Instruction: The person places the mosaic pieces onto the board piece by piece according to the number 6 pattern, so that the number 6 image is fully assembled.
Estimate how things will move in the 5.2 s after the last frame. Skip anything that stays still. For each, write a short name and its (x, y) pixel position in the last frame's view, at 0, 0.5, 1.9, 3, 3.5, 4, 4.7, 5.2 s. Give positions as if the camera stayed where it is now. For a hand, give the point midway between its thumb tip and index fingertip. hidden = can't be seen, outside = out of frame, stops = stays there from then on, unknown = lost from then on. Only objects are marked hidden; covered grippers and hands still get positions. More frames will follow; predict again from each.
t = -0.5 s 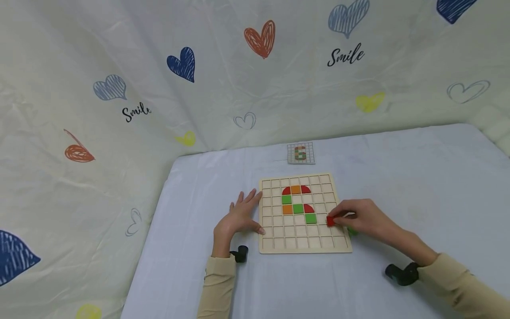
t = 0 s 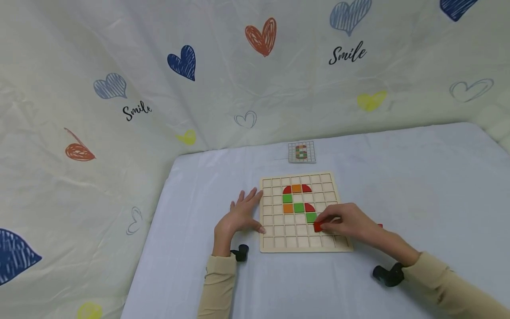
green square mosaic piece: (355, 228) (355, 228) (355, 228) (353, 224) (349, 222) (335, 221) (314, 226) (303, 229)
right hand: (325, 227) (320, 231) (359, 230) (360, 226) (356, 223) (345, 224) (322, 229) (312, 231)

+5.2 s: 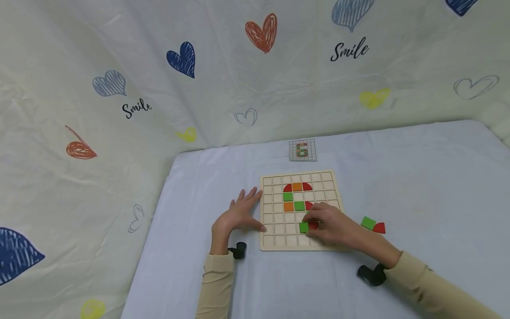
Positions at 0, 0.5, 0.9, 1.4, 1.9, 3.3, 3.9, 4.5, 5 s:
red quarter-circle mosaic piece: (380, 228) (380, 228) (380, 228) hidden hidden (382, 228) (381, 221) (358, 214) (332, 213)
right hand: (312, 230) (312, 230) (324, 226) (345, 224) (361, 225) (388, 232) (386, 226) (360, 219) (334, 219)

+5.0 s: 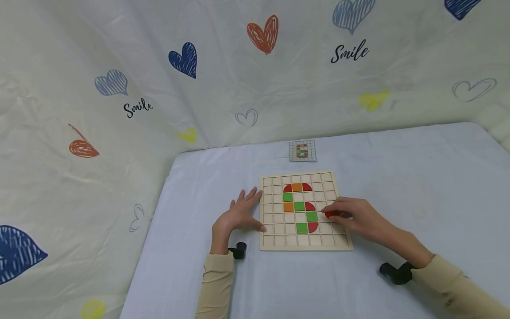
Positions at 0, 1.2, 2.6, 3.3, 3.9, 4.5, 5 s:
red quarter-circle mosaic piece: (331, 214) (290, 227) stops
right hand: (334, 219) (293, 227) (295, 229) (322, 226) (352, 226) (370, 224) (371, 225)

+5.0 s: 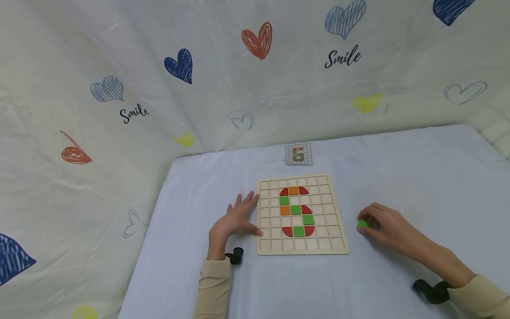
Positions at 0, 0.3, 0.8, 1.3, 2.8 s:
green square mosaic piece: (363, 225) (360, 226) (350, 223) (335, 218) hidden
right hand: (366, 227) (365, 226) (358, 224) (344, 220) unknown

